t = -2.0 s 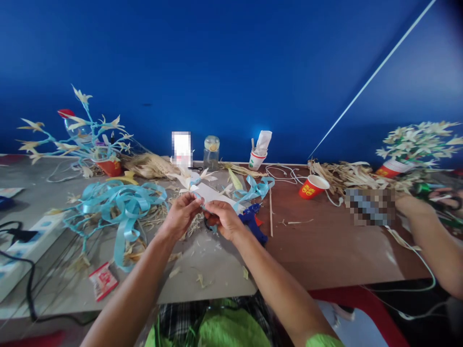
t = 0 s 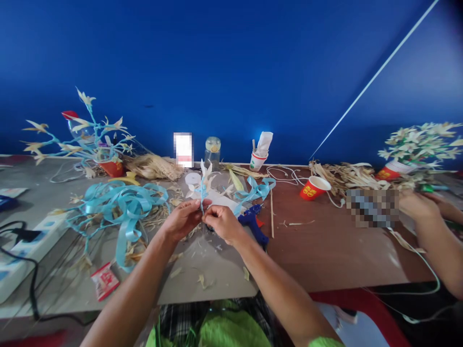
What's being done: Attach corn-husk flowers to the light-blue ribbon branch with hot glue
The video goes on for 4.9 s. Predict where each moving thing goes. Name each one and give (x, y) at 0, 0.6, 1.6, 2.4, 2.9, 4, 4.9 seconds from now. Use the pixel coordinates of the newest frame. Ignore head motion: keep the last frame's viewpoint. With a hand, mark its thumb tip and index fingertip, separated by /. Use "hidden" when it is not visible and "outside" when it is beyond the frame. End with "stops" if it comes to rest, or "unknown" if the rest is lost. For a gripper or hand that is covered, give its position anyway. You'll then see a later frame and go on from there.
light-blue ribbon strip: hidden hidden hidden (210, 211) (222, 207) (228, 227) (227, 228)
right hand: (205, 218)/(206, 223) (206, 216)/(206, 222) (206, 211)/(209, 216) (209, 217)/(214, 217) (244, 206)/(245, 210) (234, 181)/(239, 183) unknown

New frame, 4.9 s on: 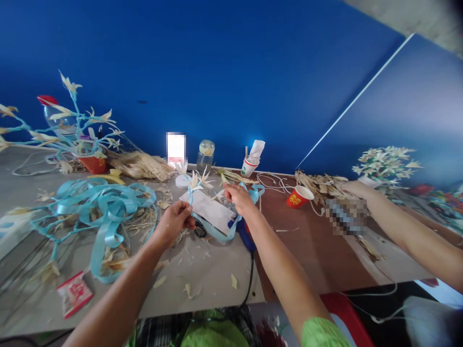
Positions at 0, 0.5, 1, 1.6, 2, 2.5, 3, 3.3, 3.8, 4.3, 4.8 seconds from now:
light-blue ribbon branch with husk flowers: (192, 191) (190, 190) (191, 191) (193, 192) (192, 192) (191, 193) (192, 192) (188, 188) (190, 188) (172, 182) (167, 184)
blue hot glue gun: (245, 233) (245, 233) (245, 233) (245, 233) (245, 233) (245, 233) (245, 233) (245, 233) (245, 233) (254, 229) (325, 229)
single corn-husk flower: (219, 195) (219, 195) (216, 193) (215, 198) (208, 200) (206, 200) (206, 202) (204, 199) (207, 198) (186, 185) (184, 187)
light-blue ribbon strip: (218, 234) (216, 234) (216, 233) hidden hidden hidden hidden (214, 227) (215, 228) (208, 212) (204, 198)
left hand: (196, 207)/(190, 211) (196, 206)/(191, 212) (196, 207)/(191, 211) (198, 209)/(193, 210) (197, 210)/(192, 210) (197, 210)/(191, 210) (199, 209)/(193, 210) (196, 206)/(189, 206) (196, 205)/(190, 205) (184, 199)/(178, 200) (180, 197)/(173, 199)

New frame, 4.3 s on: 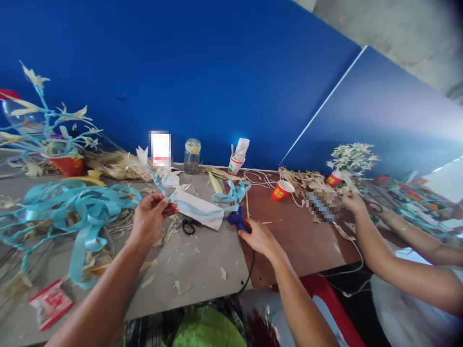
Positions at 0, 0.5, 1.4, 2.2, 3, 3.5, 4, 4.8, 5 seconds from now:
light-blue ribbon branch with husk flowers: (158, 181) (152, 183) (167, 183) (168, 183) (168, 183) (167, 182) (164, 182) (172, 183) (170, 184)
blue hot glue gun: (239, 221) (294, 211) (204, 206) (205, 207) (209, 208) (204, 209) (232, 214) (221, 245) (221, 245)
single corn-husk flower: (172, 182) (171, 184) (188, 190) (189, 190) (189, 191) (188, 189) (187, 190) (192, 193) (189, 193)
light-blue ribbon strip: (196, 209) (192, 196) (205, 194) (205, 195) (205, 195) (205, 196) (198, 201) (190, 203) (189, 208)
left hand: (171, 197)/(165, 198) (167, 195)/(160, 198) (179, 199)/(171, 202) (180, 199)/(172, 202) (180, 199)/(172, 202) (179, 199)/(171, 202) (176, 198)/(168, 201) (182, 200)/(174, 201) (178, 199)/(171, 201)
right hand: (242, 231)/(242, 227) (291, 220)/(275, 216) (203, 221)/(200, 225) (204, 220)/(201, 226) (206, 220)/(202, 228) (203, 222)/(202, 228) (230, 230)/(232, 222) (186, 209)/(183, 201) (190, 212)/(189, 207)

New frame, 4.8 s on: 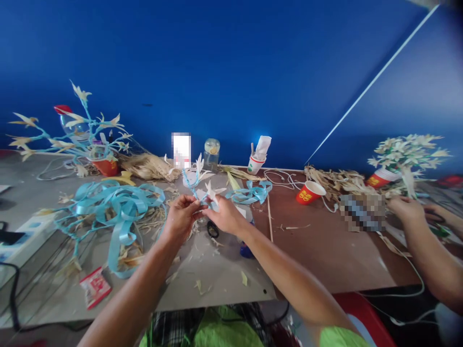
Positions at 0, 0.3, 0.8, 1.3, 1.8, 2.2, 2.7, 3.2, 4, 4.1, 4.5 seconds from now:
light-blue ribbon branch with husk flowers: (193, 183) (191, 184) (208, 189) (211, 185) (199, 185) (190, 185) (189, 185) (202, 186) (194, 189) stops
light-blue ribbon strip: (211, 203) (210, 209) (224, 188) hidden hidden hidden hidden hidden hidden hidden hidden
left hand: (203, 201)/(194, 201) (199, 199)/(192, 201) (208, 206)/(203, 208) (207, 208)/(205, 199) (204, 204)/(200, 202) (202, 205)/(198, 203) (205, 204)/(199, 203) (209, 208)/(211, 200) (208, 209)/(207, 205) stops
right hand: (206, 209)/(204, 201) (210, 212)/(209, 207) (222, 189)/(220, 193) (208, 198)/(208, 200) (212, 211)/(212, 215) (210, 215)/(212, 223) (208, 204)/(207, 205) (213, 208)/(209, 208) (212, 210)/(209, 211) (211, 210)/(207, 213) (210, 212)/(209, 216)

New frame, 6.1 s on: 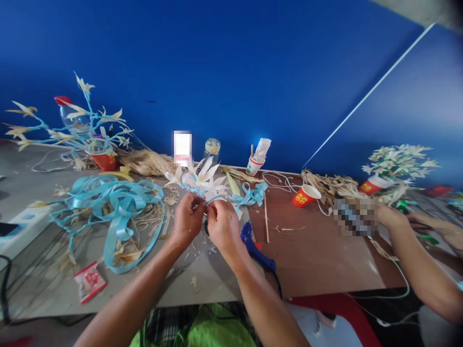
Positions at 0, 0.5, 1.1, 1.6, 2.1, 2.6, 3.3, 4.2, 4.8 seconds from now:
light-blue ribbon branch with husk flowers: (197, 186) (192, 180) (193, 179) (192, 181) (188, 178) (200, 178) (207, 187) (199, 187) (191, 186)
left hand: (205, 204)/(204, 203) (207, 201)/(202, 200) (207, 202)/(201, 203) (208, 202)/(201, 204) (198, 200)/(196, 198) (198, 201)/(196, 196) (203, 206)/(208, 200) stops
right hand: (213, 208)/(208, 210) (212, 198)/(213, 201) (209, 194)/(211, 197) (211, 196)/(210, 198) (202, 203)/(201, 203) (208, 204)/(202, 206) (215, 201)/(209, 199) (213, 200)/(208, 204) (208, 203)/(201, 208)

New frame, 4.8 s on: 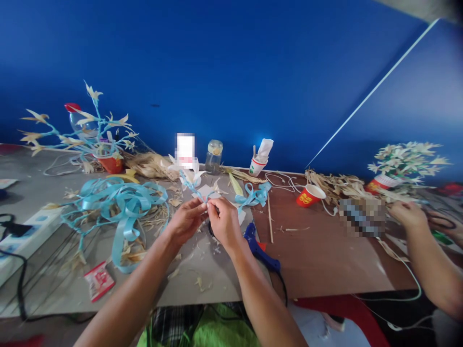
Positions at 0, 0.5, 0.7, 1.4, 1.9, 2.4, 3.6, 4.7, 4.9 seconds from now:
light-blue ribbon branch with husk flowers: (195, 187) (214, 185) (220, 184) (219, 187) (220, 184) (222, 184) (203, 184) (199, 186) (205, 189)
right hand: (211, 203)/(205, 209) (215, 201)/(221, 217) (218, 199)/(223, 215) (217, 199)/(217, 209) (214, 206)/(212, 210) (218, 200)/(218, 210) (216, 203)/(212, 211) (212, 208)/(211, 217) (213, 207)/(212, 218)

